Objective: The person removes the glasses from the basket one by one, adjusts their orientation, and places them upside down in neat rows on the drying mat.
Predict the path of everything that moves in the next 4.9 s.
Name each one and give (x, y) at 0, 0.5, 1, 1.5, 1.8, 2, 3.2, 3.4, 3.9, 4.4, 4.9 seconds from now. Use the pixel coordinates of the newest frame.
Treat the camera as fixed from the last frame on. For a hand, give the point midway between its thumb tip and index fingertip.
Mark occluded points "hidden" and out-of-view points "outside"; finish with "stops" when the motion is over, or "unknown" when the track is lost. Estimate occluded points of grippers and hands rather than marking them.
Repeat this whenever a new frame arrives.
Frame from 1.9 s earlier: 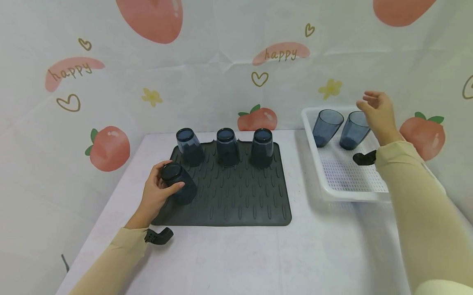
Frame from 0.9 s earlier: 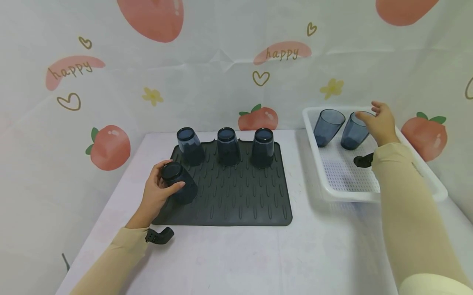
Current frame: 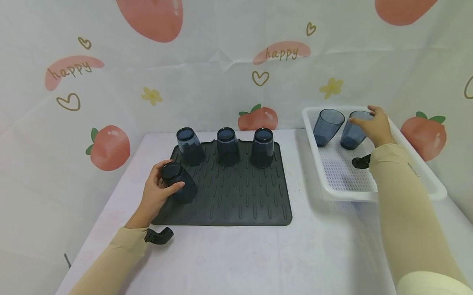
blue translucent glass: (356, 130) (355, 131) (355, 131) (354, 134) (352, 138) (352, 141) (347, 141) (346, 140) (349, 133) (347, 125) (330, 131)
left hand: (173, 173) (173, 173) (173, 173) (173, 173) (173, 172) (173, 173) (172, 172) (170, 169) (162, 161) (174, 156) (194, 156)
right hand: (361, 110) (359, 114) (360, 116) (358, 120) (354, 124) (354, 129) (348, 128) (349, 126) (355, 119) (357, 114) (343, 124)

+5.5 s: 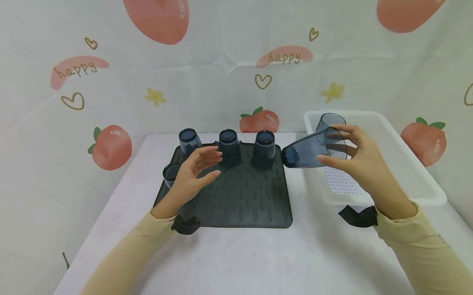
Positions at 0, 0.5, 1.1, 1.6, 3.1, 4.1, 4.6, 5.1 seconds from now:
blue translucent glass: (314, 149) (303, 159) (289, 170) (282, 179) (270, 185) (257, 185) (240, 186) (234, 184)
left hand: (215, 161) (228, 164) (240, 170) (247, 178) (256, 191) (241, 179) (234, 175) (230, 173)
right hand: (324, 143) (311, 153) (297, 164) (288, 174) (279, 181) (274, 190) (277, 192) (276, 198)

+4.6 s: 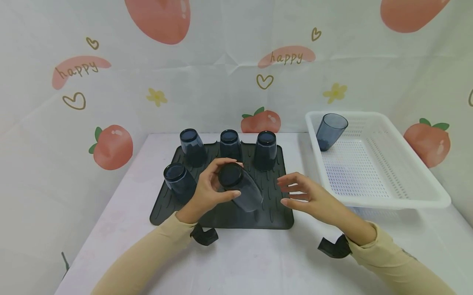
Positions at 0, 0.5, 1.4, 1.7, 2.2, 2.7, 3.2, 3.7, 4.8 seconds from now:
blue translucent glass: (241, 187) (235, 185) (227, 182) stops
left hand: (235, 176) (231, 174) (224, 171) stops
right hand: (278, 193) (278, 200) (276, 217) (274, 222) (274, 224) (274, 224) (274, 223) (273, 223) (282, 200)

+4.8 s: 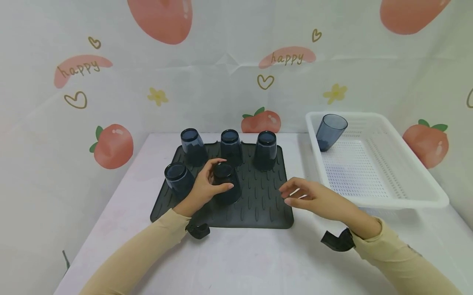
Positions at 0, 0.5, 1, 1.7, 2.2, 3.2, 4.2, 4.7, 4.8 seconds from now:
right hand: (282, 200) (286, 168) (300, 133) (317, 107) (334, 99) (333, 111) (331, 118) stops

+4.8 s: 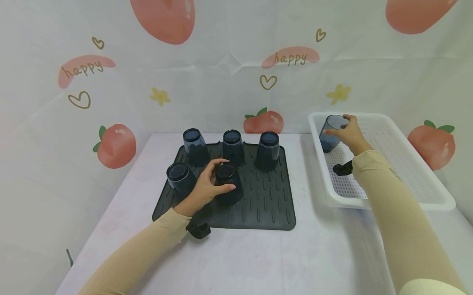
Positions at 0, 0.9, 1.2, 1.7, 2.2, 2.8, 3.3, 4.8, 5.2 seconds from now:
blue translucent glass: (333, 134) (335, 140) (338, 143) (342, 146) (349, 139) (354, 131) (346, 130) (303, 157) (297, 161)
left hand: (228, 175) (228, 174) (228, 174) (226, 173) (221, 168) (215, 161) (218, 160) (246, 166) (252, 171)
right hand: (335, 121) (337, 128) (339, 133) (343, 135) (353, 126) (359, 119) (353, 120) (314, 149) (309, 155)

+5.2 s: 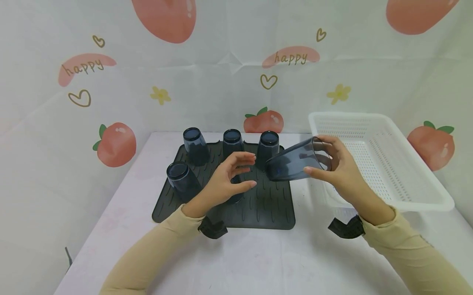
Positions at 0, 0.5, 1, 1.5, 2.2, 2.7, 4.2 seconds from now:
blue translucent glass: (297, 161) (293, 166) (288, 170) (284, 172) (278, 173) (272, 173) (258, 170)
left hand: (252, 170) (258, 174) (264, 177) (267, 180) (258, 178) (253, 167) (255, 160)
right hand: (308, 155) (302, 160) (297, 164) (293, 165) (292, 173) (286, 180) (287, 197)

